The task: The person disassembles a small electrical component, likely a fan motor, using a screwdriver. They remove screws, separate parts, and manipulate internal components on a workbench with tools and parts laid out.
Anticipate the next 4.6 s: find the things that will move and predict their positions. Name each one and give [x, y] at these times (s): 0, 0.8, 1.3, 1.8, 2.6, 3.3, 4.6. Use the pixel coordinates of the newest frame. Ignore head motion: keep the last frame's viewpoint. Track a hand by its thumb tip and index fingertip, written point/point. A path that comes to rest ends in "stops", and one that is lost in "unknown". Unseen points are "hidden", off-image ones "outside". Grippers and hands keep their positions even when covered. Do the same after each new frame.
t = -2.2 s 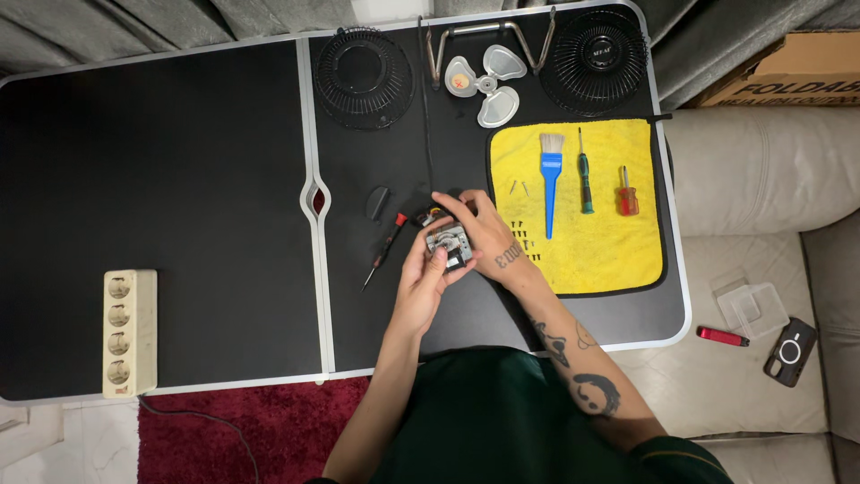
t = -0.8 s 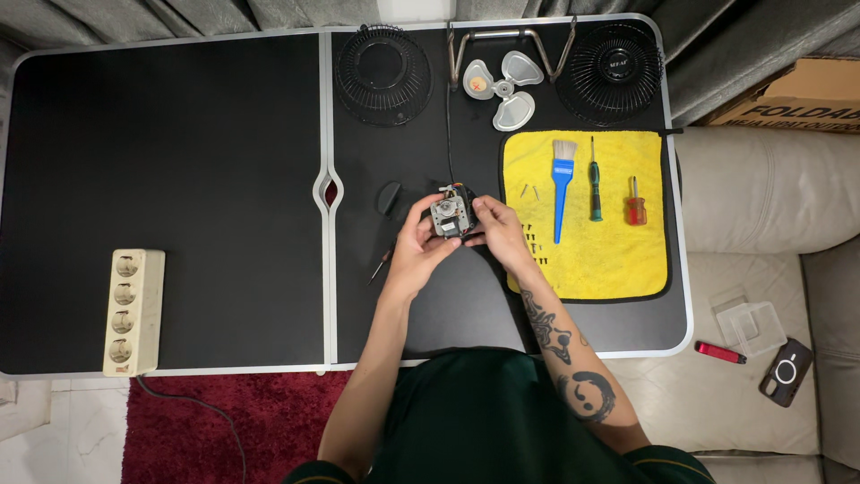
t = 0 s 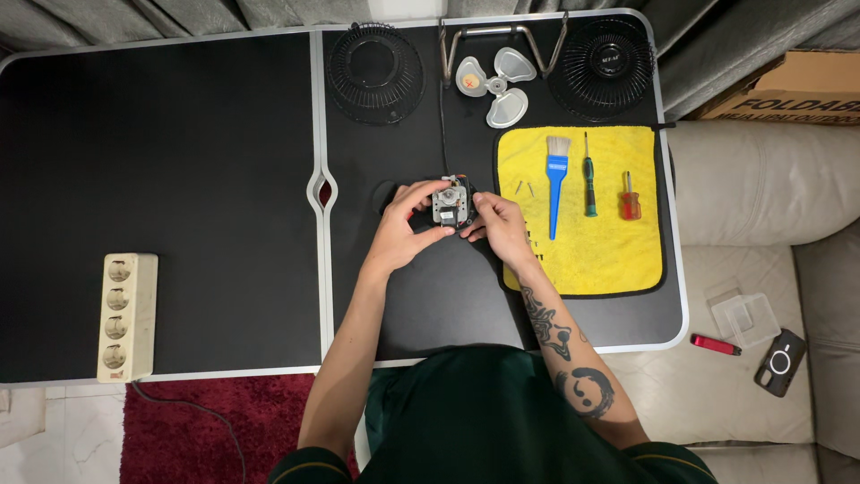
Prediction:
fan motor with black housing: [451, 204] [455, 210] [449, 215] [451, 216] [454, 215] [455, 218] [486, 203]
left hand: [451, 236]/[448, 186] [452, 242]/[451, 195] [442, 250]/[439, 202] [451, 253]/[450, 201] [453, 250]/[452, 203] [459, 251]/[457, 206] [467, 210]/[463, 184]
right hand: [478, 196]/[465, 209] [479, 198]/[467, 212] [479, 195]/[469, 210] [474, 197]/[466, 213] [479, 200]/[467, 211] [480, 200]/[469, 217] [491, 229]/[500, 192]

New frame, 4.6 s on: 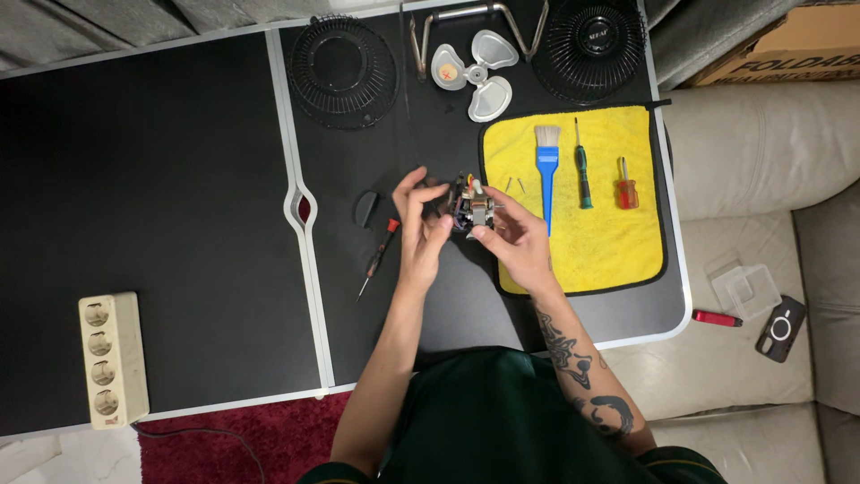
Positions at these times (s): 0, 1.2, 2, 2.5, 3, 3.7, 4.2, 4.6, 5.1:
fan motor with black housing: [469, 206] [470, 207] [473, 205] [474, 206] [467, 204] [454, 203] [444, 213] stops
long silver screw: [508, 184] [508, 184] [508, 184] [508, 184] [508, 184] [508, 184] [508, 184] [508, 184] [485, 201]
left hand: [449, 216]/[443, 188] [444, 196]/[459, 171] [452, 192]/[464, 167] [452, 195]/[465, 171] [434, 196]/[453, 162] [453, 213]/[429, 189] [461, 234]/[434, 211] [453, 237]/[432, 207] [453, 240]/[417, 195]
right hand: [476, 232]/[484, 190] [477, 225]/[483, 191] [481, 223]/[483, 190] [481, 226]/[484, 190] [475, 224]/[476, 191] [449, 231]/[478, 192] [437, 241]/[466, 205] [479, 238]/[486, 212] [512, 192]/[518, 187]

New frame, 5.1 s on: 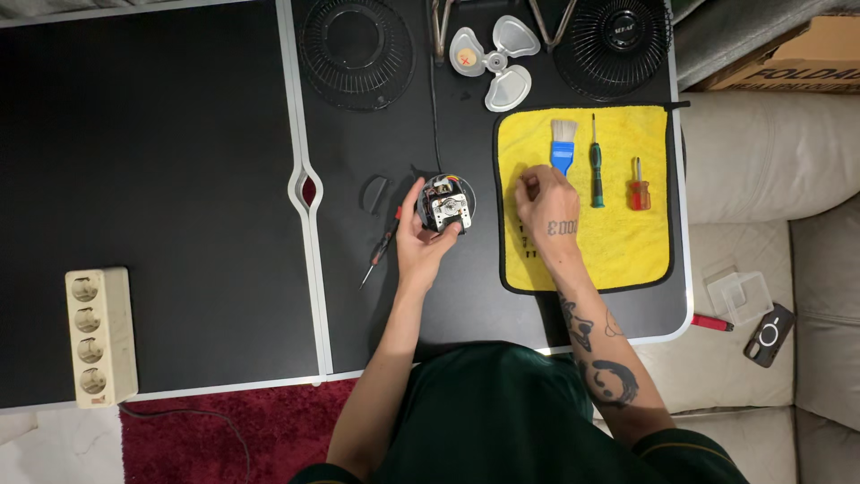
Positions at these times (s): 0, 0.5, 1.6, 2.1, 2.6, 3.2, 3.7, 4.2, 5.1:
black precision screwdriver with red cap: [382, 246] [382, 246] [382, 246] [382, 246] [371, 268] [475, 246] [526, 180] [515, 184] [486, 189]
long silver screw: [499, 192] [474, 206] hidden hidden hidden hidden hidden hidden hidden
right hand: [521, 181]/[528, 176] [480, 211]/[484, 204] [508, 227]/[499, 208] [516, 208]/[515, 195] [427, 220]/[405, 195] [474, 212]/[453, 201] [505, 194]/[505, 180] [494, 198]/[494, 185] [465, 201]/[484, 177]

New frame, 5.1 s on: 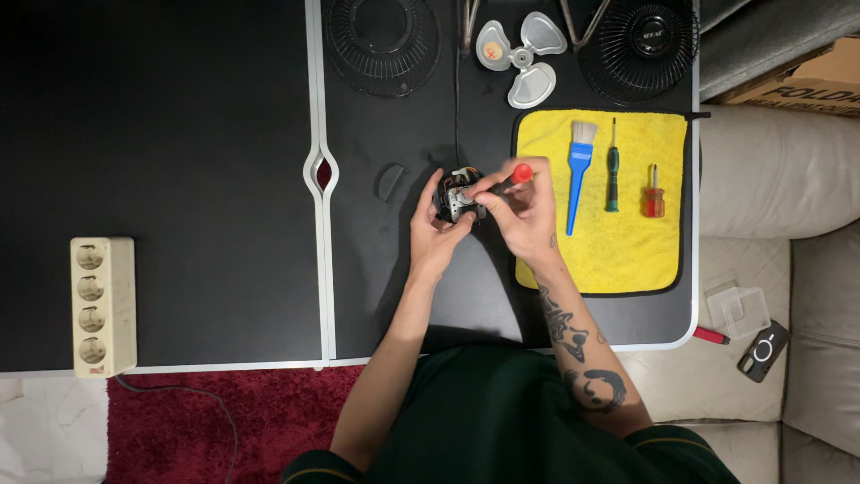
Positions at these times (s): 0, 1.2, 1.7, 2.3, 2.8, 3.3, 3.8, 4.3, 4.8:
right hand: [481, 197]/[502, 173] [526, 182]/[521, 166] [543, 186]/[511, 163] [514, 185]/[507, 176] [505, 198]/[508, 184] [505, 194]/[518, 178] [503, 193]/[518, 179] [497, 198]/[507, 184] [499, 194]/[506, 178]

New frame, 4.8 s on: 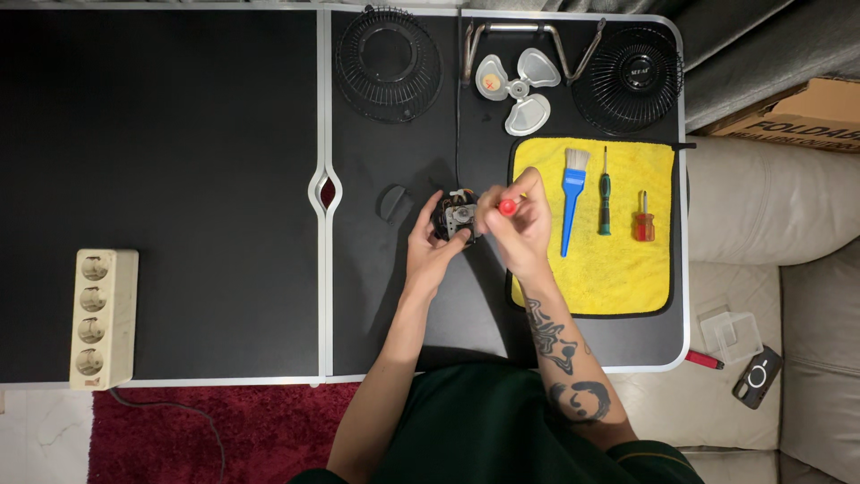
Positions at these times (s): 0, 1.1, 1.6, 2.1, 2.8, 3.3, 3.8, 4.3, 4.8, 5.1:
fan motor with black housing: [457, 215] [460, 214] [457, 215] [460, 217] [458, 228] [456, 229] [454, 227] [453, 231] stops
black precision screwdriver with red cap: [501, 210] [508, 206] [498, 206] [513, 225] [525, 261] [521, 261] [521, 260] [518, 263] stops
left hand: [467, 232]/[444, 190] [468, 232]/[445, 189] [467, 232]/[445, 190] [470, 236]/[440, 193] [474, 252]/[455, 204] [470, 252]/[455, 220] [472, 249]/[452, 216] [471, 254]/[451, 222] stops
right hand: [494, 212]/[500, 198] [514, 214]/[504, 192] [498, 210]/[494, 199] [526, 236]/[527, 220] [539, 284]/[533, 253] [542, 279]/[530, 253] [522, 275]/[538, 264] [518, 282]/[525, 256] [515, 282]/[528, 263] [523, 278]/[526, 264]

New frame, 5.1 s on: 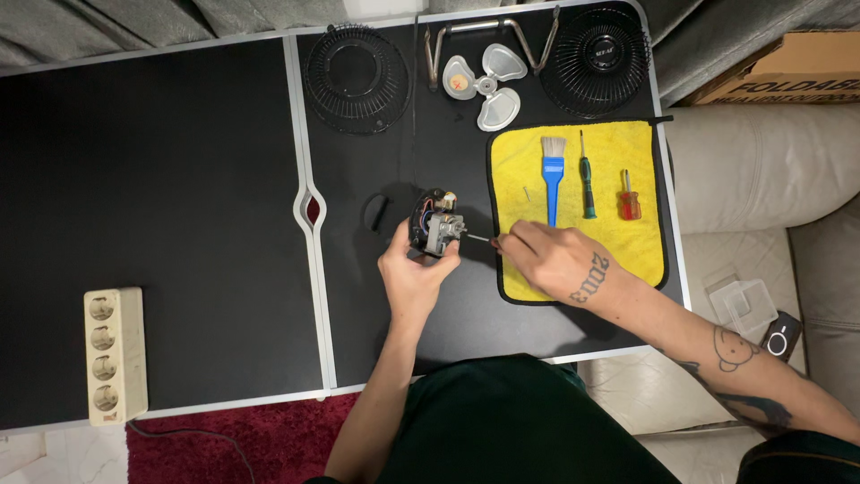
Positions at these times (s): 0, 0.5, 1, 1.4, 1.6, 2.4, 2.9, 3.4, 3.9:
fan motor with black housing: [435, 223] [432, 222] [431, 221] [435, 223] [432, 221] [435, 222] [435, 223] [417, 213] [430, 217]
black precision screwdriver with red cap: [499, 242] [496, 242] [496, 240] [498, 243] [495, 240] [497, 243] [496, 243] [573, 178] [526, 183]
left hand: [456, 244]/[437, 215] [451, 241]/[430, 213] [452, 242]/[434, 214] [452, 243]/[434, 216] [450, 242]/[431, 213] [454, 245]/[436, 218] [453, 243]/[437, 220] [429, 225]/[403, 198] [440, 240]/[412, 202]
right hand: [508, 254]/[509, 240] [508, 251]/[506, 236] [508, 255]/[511, 240] [503, 261]/[514, 244] [512, 253]/[507, 239] [502, 258]/[514, 243] [498, 257]/[526, 253] [554, 190]/[564, 182] [521, 184]/[531, 184]

